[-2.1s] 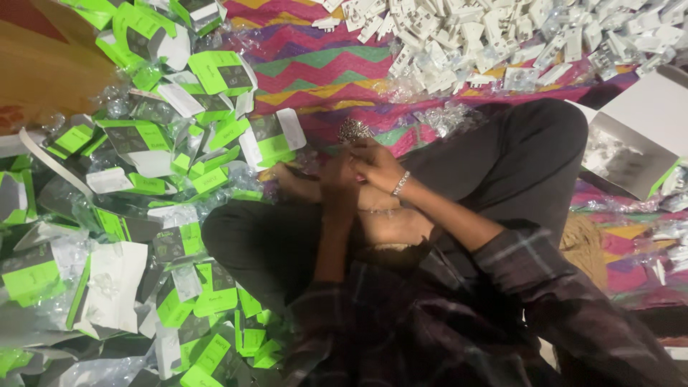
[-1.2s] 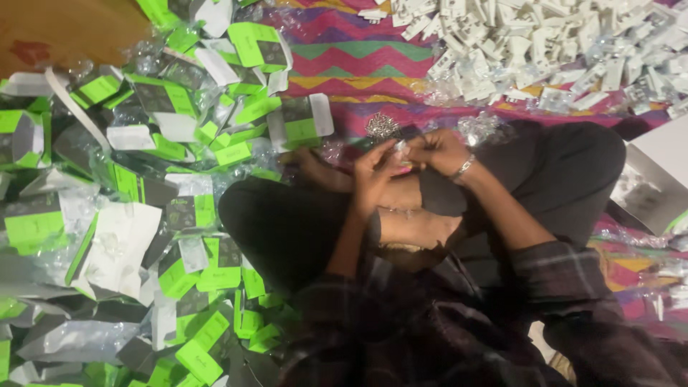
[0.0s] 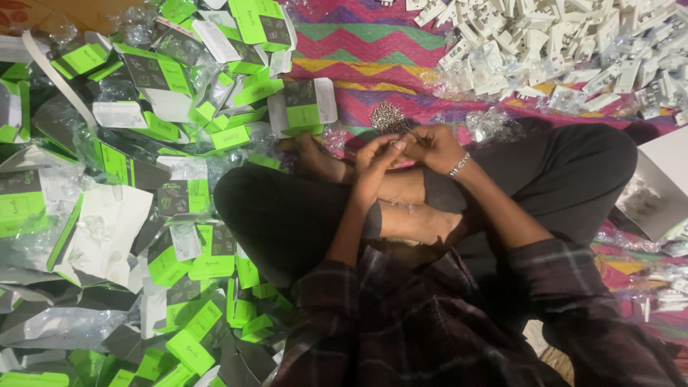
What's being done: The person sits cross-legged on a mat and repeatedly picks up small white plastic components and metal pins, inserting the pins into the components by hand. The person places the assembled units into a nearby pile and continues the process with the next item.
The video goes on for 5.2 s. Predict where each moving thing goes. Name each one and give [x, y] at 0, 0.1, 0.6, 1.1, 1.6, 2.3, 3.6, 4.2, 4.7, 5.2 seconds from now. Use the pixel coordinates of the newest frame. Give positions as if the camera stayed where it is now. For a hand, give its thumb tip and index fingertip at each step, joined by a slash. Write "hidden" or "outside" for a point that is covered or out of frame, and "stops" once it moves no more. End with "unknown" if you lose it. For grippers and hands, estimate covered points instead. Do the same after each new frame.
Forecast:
thin metal pick tool: hidden [422, 135] [421, 135] [429, 129] [411, 126] hidden [504, 82] hidden hidden hidden
small clear screw packet: [400, 143] [398, 145] [398, 145] [403, 135] [391, 142] [402, 157] [429, 208] [375, 129] hidden hidden
left hand: [396, 148]/[398, 144] [399, 147]/[402, 147] [400, 148]/[401, 152] [400, 155]/[394, 132] [390, 143]/[395, 140] [396, 153]/[403, 152] [421, 201]/[424, 196] [377, 134]/[377, 112] [293, 153]/[292, 155] [234, 178]/[204, 177]
right hand: [404, 145]/[404, 149] [405, 146]/[404, 148] [406, 139]/[408, 146] [412, 130]/[415, 140] [409, 137]/[410, 132] [411, 137]/[412, 130] [480, 74]/[468, 89] [428, 94]/[423, 110] [397, 137]/[397, 126] [456, 112]/[469, 107]

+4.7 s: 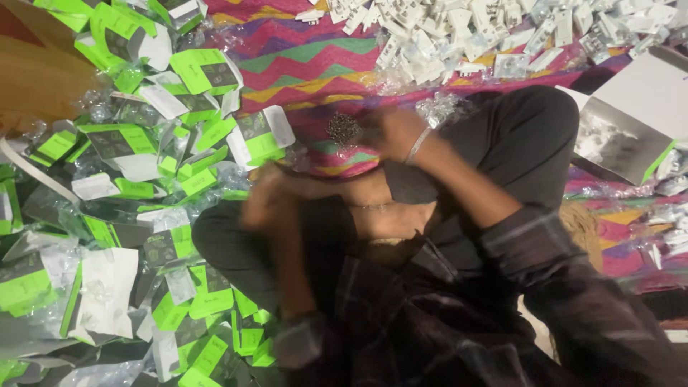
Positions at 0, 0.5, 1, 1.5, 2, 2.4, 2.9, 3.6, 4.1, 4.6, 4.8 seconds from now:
thin metal pick tool: hidden hidden [387, 129] [388, 127] [376, 124] [372, 147] [376, 142] [381, 135] [425, 76] hidden hidden
small clear screw packet: hidden hidden [374, 145] [370, 146] [362, 145] [364, 147] [377, 158] [366, 143] [356, 130] [348, 130] [343, 133]
left hand: [271, 179]/[272, 181] [214, 218]/[189, 222] [379, 147]/[380, 142] [370, 150]/[364, 141] [358, 146]/[362, 139] [361, 142]/[363, 139] [373, 158]/[374, 154] [371, 153]/[353, 135] [370, 147]/[344, 119] [352, 139]/[343, 114] [350, 145]/[337, 121]
right hand: [367, 139]/[367, 128] [425, 99]/[437, 91] [379, 150]/[376, 136] [376, 150]/[375, 147] [376, 135]/[381, 138] [382, 151]/[380, 152] [383, 133]/[374, 126] [369, 140]/[367, 150] [411, 72]/[411, 93] [369, 105]/[368, 120] [352, 130]/[351, 149]

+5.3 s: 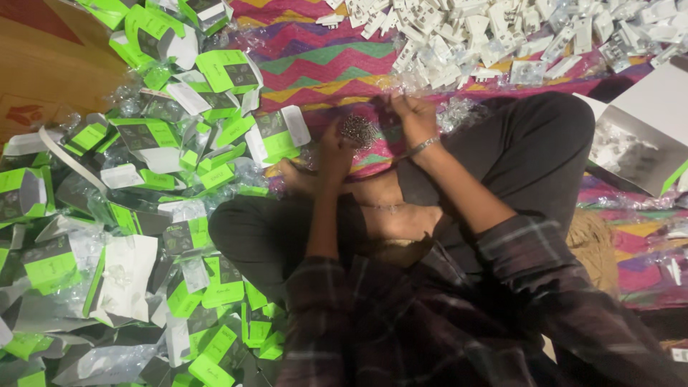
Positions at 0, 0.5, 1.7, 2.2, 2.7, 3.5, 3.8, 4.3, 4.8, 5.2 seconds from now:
thin metal pick tool: hidden hidden [395, 145] [375, 154] [379, 148] [386, 140] [388, 135] hidden hidden hidden
left hand: [352, 139]/[346, 116] [335, 156]/[331, 153] [384, 153]/[387, 152] [364, 149]/[367, 147] [372, 164]/[375, 155] [376, 151]/[381, 153] [380, 157]/[386, 156] [382, 151]/[388, 153] [383, 150]/[390, 156] [386, 145]/[389, 142]
right hand: [394, 93]/[386, 107] [353, 157]/[354, 155] [389, 155]/[388, 153] [386, 160]/[373, 153] [390, 144]/[382, 135] [374, 140]/[375, 153] [377, 131]/[383, 140] [377, 136]/[378, 148] [378, 137]/[385, 154] [380, 127]/[387, 139]

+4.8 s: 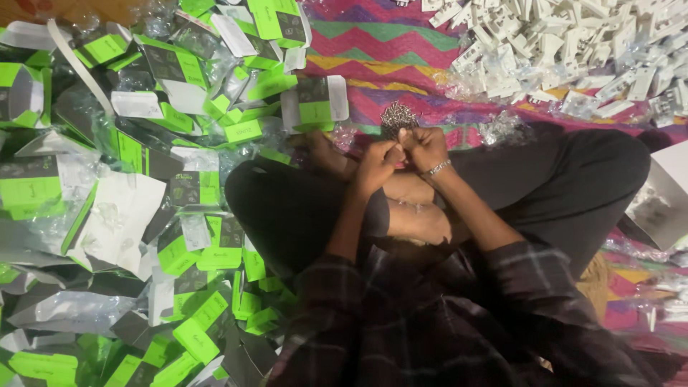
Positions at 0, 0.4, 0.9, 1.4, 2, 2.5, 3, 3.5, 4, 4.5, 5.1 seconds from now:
thin metal pick tool: hidden hidden hidden [435, 118] [429, 117] [427, 118] [434, 112] [414, 127] [495, 88] [465, 109] [430, 134]
small clear screw packet: [401, 147] [399, 143] [397, 138] [396, 132] [400, 131] [408, 133] [401, 133] [397, 134] hidden hidden hidden
left hand: [402, 146]/[406, 154] [406, 141]/[408, 139] [399, 132]/[397, 130] [394, 130]/[394, 122] [394, 133]/[395, 123] [403, 132]/[401, 128] [401, 134]/[397, 129] [394, 137]/[394, 124] [191, 178]/[153, 182] [367, 135]/[363, 138] [410, 144]/[413, 141]
right hand: [401, 131]/[403, 150] [404, 122]/[406, 136] [424, 106]/[422, 117] [414, 121]/[415, 125] [415, 126]/[415, 126] [411, 132]/[413, 132] [418, 117]/[420, 120] [402, 130]/[400, 139] [486, 108]/[495, 98] [498, 110]/[506, 103] [415, 139]/[418, 145]

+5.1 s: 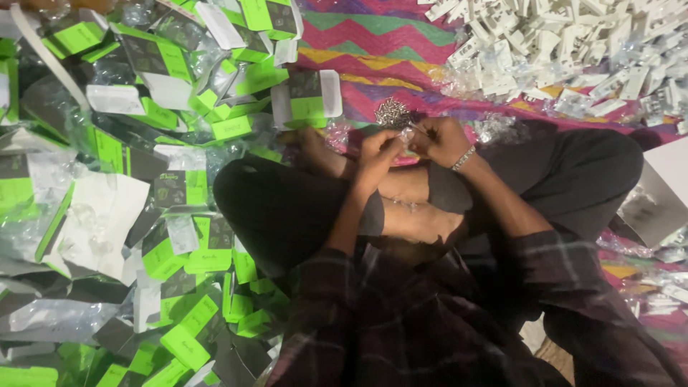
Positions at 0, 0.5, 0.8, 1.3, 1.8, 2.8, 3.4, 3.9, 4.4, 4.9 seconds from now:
thin metal pick tool: [424, 130] [409, 136] [401, 143] [395, 139] [402, 141] hidden hidden hidden hidden [461, 103]
small clear screw packet: [406, 135] [392, 134] [390, 136] [386, 130] [393, 138] [394, 129] [383, 131] [395, 140] [272, 150] hidden
left hand: [403, 140]/[406, 137] [395, 130]/[397, 129] [392, 127]/[395, 128] [390, 128]/[392, 125] [392, 136]/[398, 129] [398, 133]/[402, 138] [388, 132]/[384, 142] [390, 142]/[390, 133] [275, 153]/[257, 146] [300, 144]/[283, 136]
right hand: [408, 135]/[411, 141] [416, 144]/[409, 134] [407, 150]/[402, 144] [406, 146]/[400, 141] [404, 144]/[403, 143] [402, 129]/[397, 137] [467, 105]/[465, 123] [403, 133]/[404, 137] [428, 139]/[434, 125] [462, 118]/[458, 101]

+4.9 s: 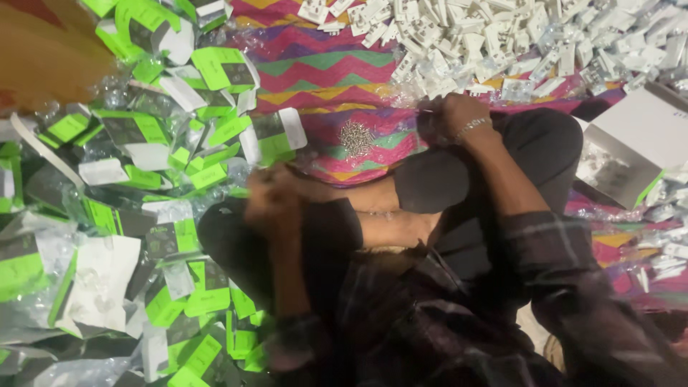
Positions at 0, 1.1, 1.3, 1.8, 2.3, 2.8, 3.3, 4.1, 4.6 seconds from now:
thin metal pick tool: [428, 111] [391, 148] [392, 147] [390, 149] [378, 157] [388, 152] [386, 149] [375, 152] [375, 156]
small clear screw packet: hidden [384, 157] [381, 156] [383, 159] [369, 156] [372, 155] [373, 155] [367, 150] [370, 155]
left hand: [282, 178]/[265, 175] [383, 159]/[384, 153] [380, 158]/[379, 148] [383, 157]/[385, 153] [371, 151]/[376, 150] [368, 154]/[371, 147] [374, 155]/[375, 149] [366, 151]/[366, 144] [372, 152]/[374, 149]
right hand: [433, 124]/[425, 109] [387, 158]/[389, 159] [389, 158]/[389, 157] [390, 157]/[392, 159] [394, 164]/[389, 162] [378, 158]/[380, 151] [378, 158]/[378, 156] [383, 158]/[376, 148] [382, 162]/[384, 160]

